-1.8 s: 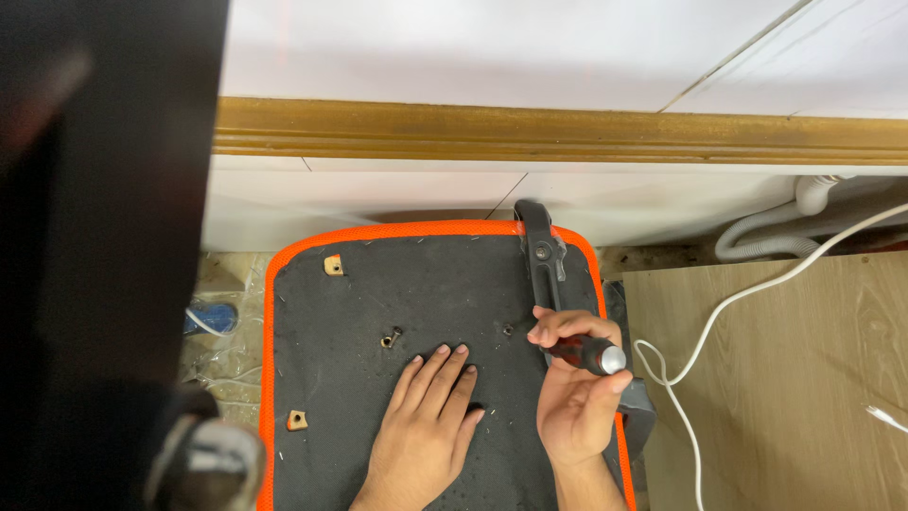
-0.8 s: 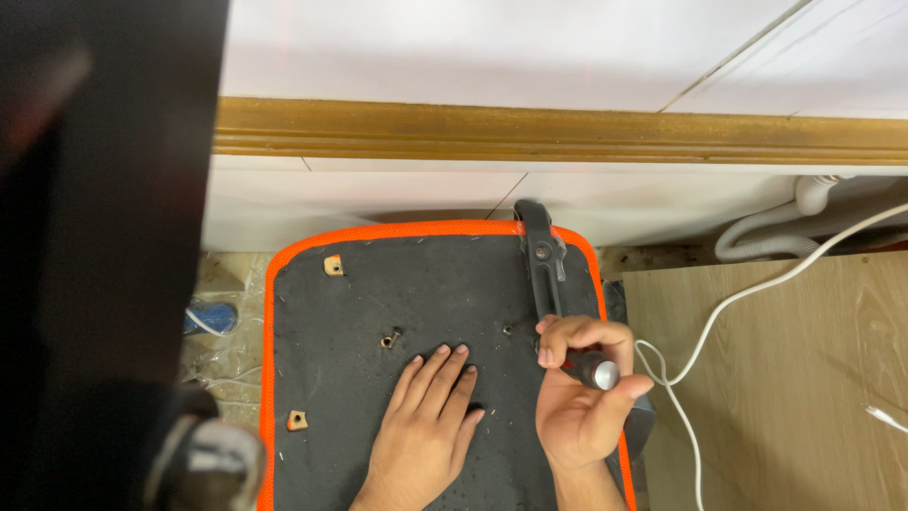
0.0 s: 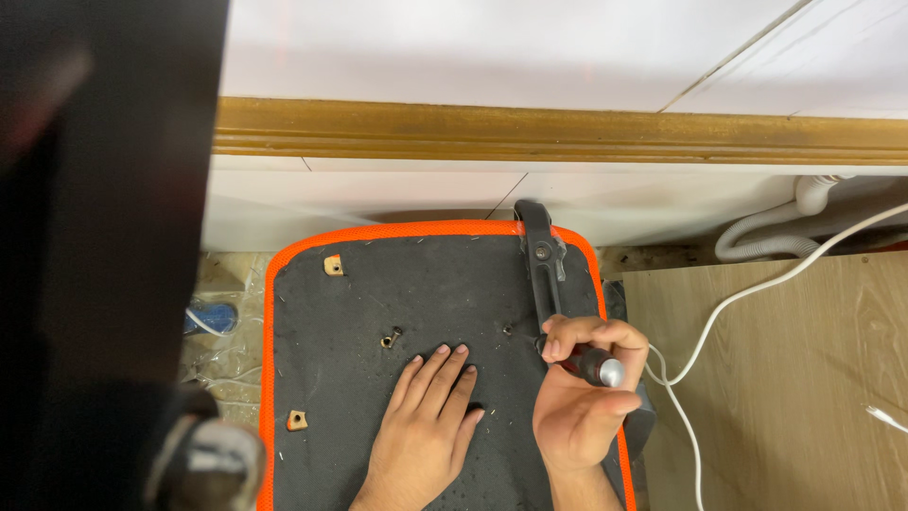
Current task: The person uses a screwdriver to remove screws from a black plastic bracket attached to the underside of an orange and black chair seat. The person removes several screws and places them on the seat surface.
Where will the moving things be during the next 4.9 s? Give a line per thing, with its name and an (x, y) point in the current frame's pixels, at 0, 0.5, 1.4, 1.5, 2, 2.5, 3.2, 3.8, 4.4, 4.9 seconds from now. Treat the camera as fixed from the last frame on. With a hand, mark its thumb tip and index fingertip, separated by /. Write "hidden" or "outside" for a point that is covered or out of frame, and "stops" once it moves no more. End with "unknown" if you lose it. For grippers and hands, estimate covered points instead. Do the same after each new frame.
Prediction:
red and black screwdriver with silver cap: (587, 363) (579, 364) (590, 362) (594, 364) (581, 367) (575, 368) (568, 370) (573, 368) (582, 360) (570, 373)
right hand: (637, 396)/(587, 342) (622, 393)/(586, 346) (647, 393)/(594, 348) (646, 399)/(602, 346) (623, 399)/(596, 346) (627, 398)/(568, 350) (620, 399)/(565, 353) (598, 399)/(587, 352) (637, 387)/(581, 342) (592, 414)/(580, 351)

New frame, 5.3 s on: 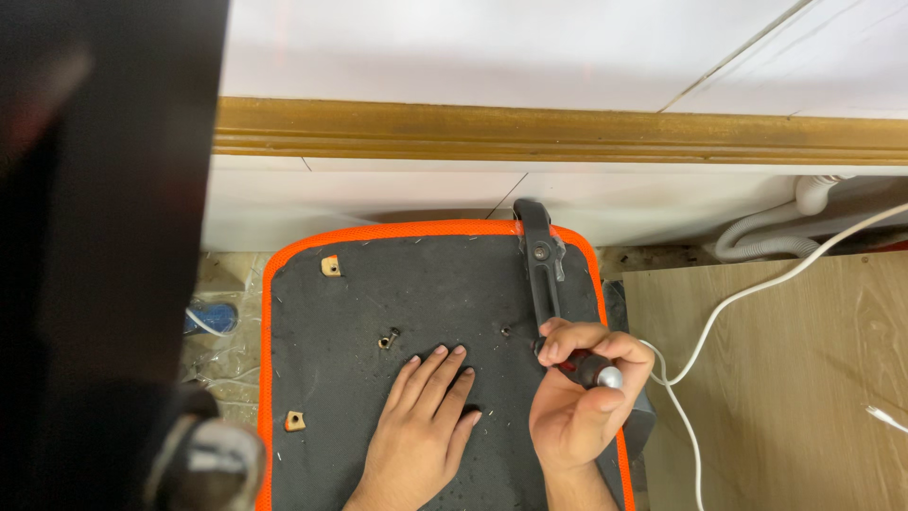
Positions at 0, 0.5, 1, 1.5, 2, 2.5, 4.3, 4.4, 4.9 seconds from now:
left hand: (477, 414)/(466, 375) (483, 411)/(473, 372) (482, 412)/(472, 375) (482, 413)/(471, 374) (480, 414)/(470, 375) (480, 414)/(470, 374) (480, 414)/(470, 375) (480, 413)/(470, 375) (468, 397)/(457, 361)
right hand: (618, 402)/(596, 350) (638, 390)/(589, 343) (634, 419)/(592, 352) (623, 408)/(590, 354) (631, 405)/(577, 354) (606, 411)/(592, 354) (605, 406)/(578, 350) (622, 403)/(574, 350) (617, 410)/(600, 346)

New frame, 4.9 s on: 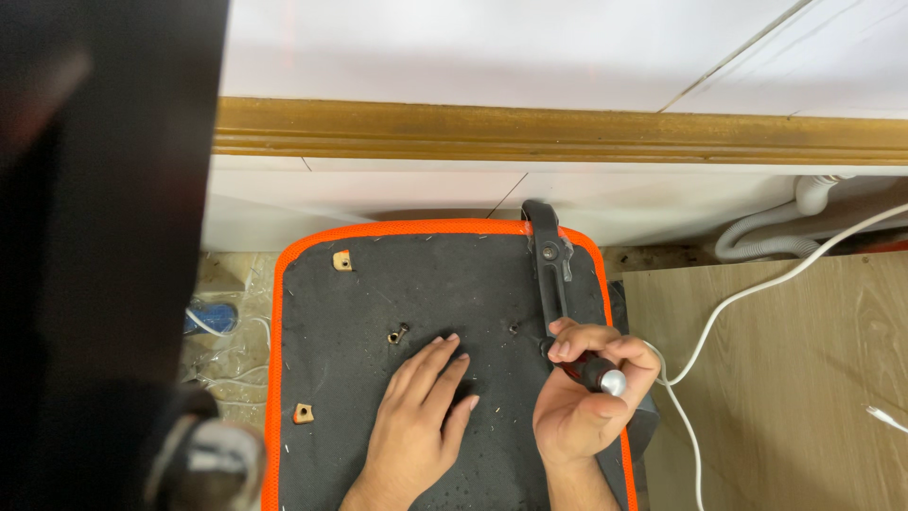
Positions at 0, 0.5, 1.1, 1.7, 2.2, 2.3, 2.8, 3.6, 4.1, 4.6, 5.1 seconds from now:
red and black screwdriver with silver cap: (587, 369) (582, 370) (587, 370) (554, 364) (530, 362) (530, 364) (558, 357) (549, 356) (564, 335) (565, 339) (560, 342)
left hand: (471, 395)/(460, 359) (430, 366)/(414, 330) (408, 365)/(415, 349) (411, 364)/(414, 353) (416, 365)/(418, 357) (416, 365)/(418, 357) (418, 365)/(420, 357) (423, 366)/(423, 354) (418, 369)/(421, 356) stops
right hand: (622, 409)/(604, 345) (615, 409)/(594, 351) (606, 407)/(600, 344) (513, 338)/(525, 317) (502, 336)/(526, 326) (504, 336)/(526, 330) (521, 336)/(526, 328) (518, 334)/(528, 333) (529, 331)/(528, 325) (527, 331)/(526, 327) (522, 329)/(525, 323)

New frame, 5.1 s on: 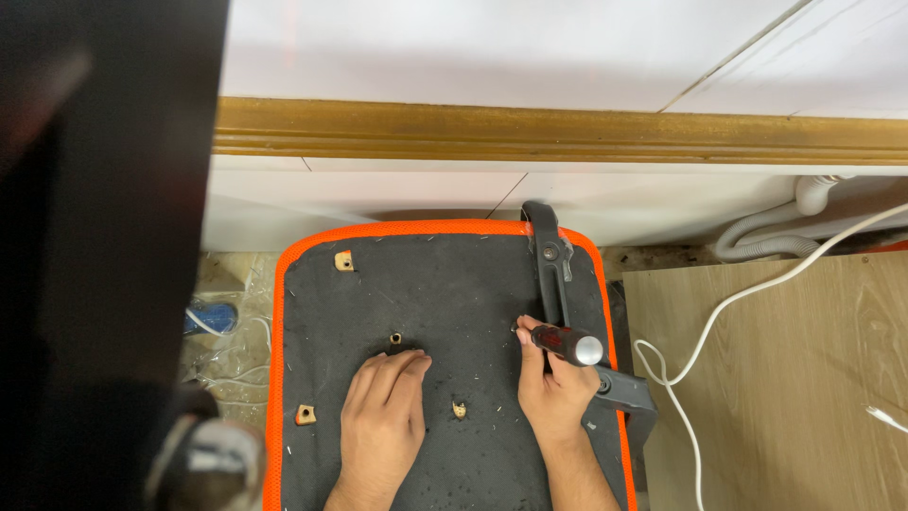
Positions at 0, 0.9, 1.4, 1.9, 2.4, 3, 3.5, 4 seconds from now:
red and black screwdriver with silver cap: (560, 342) (557, 358) (554, 347) (570, 345) (573, 352) (567, 355) (568, 346) (568, 392)

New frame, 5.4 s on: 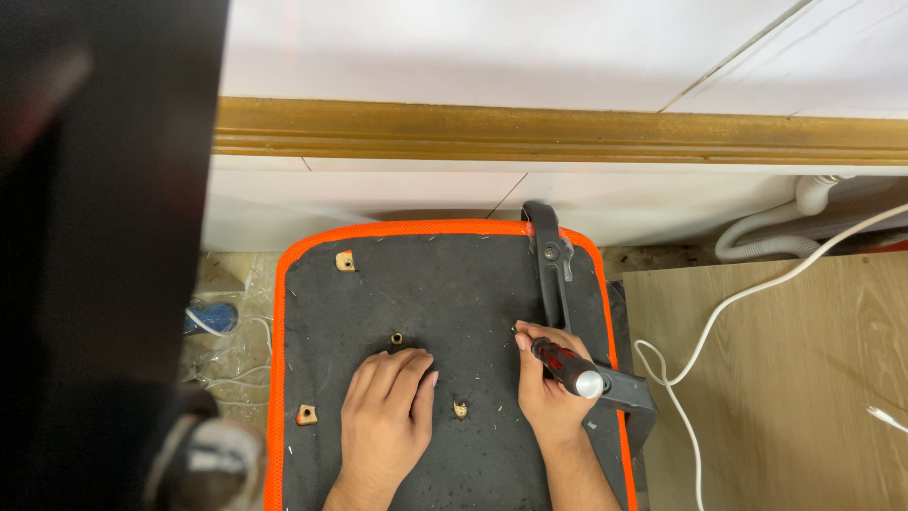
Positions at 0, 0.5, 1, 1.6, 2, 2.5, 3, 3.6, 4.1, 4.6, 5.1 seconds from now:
red and black screwdriver with silver cap: (562, 365) (555, 360) (557, 352) (568, 363) (555, 361) (562, 361) (545, 351) (561, 350) (569, 347) (572, 345) (557, 355)

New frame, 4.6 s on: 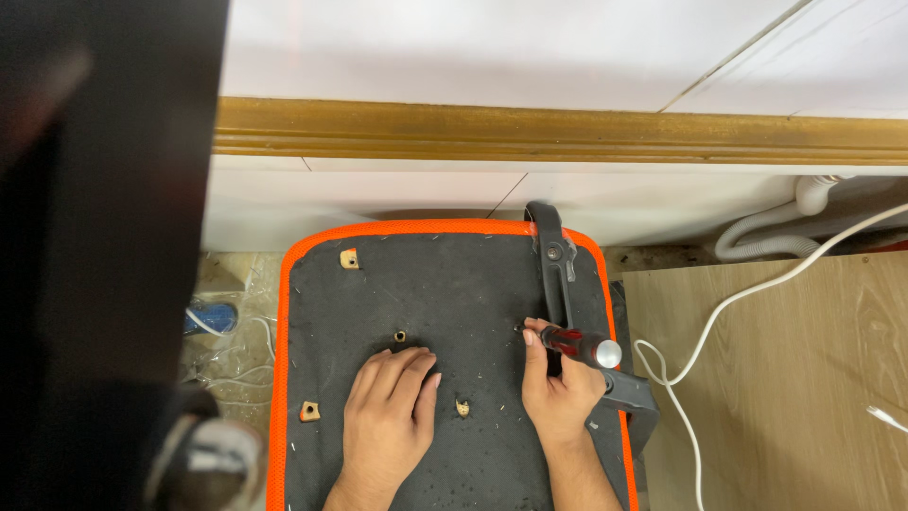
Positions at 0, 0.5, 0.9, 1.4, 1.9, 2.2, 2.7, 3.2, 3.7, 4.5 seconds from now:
red and black screwdriver with silver cap: (573, 345) (558, 355) (576, 354) (565, 332) (581, 364) (566, 350) (577, 366) (584, 348) (565, 353) (581, 357)
left hand: (434, 375)/(428, 356) (435, 376)/(429, 356) (434, 375)/(428, 356) (435, 378)/(428, 357) (445, 384)/(440, 363) (453, 392)/(450, 369) (482, 406)/(482, 368) (509, 410)/(500, 349) (526, 408)/(519, 342) (529, 407)/(522, 343)
right hand: (533, 333)/(537, 330) (524, 334)/(534, 331) (533, 333)/(543, 316) (532, 332)/(535, 327) (531, 336)/(550, 308) (526, 332)/(531, 328) (526, 334)/(544, 317) (535, 334)/(538, 329) stops

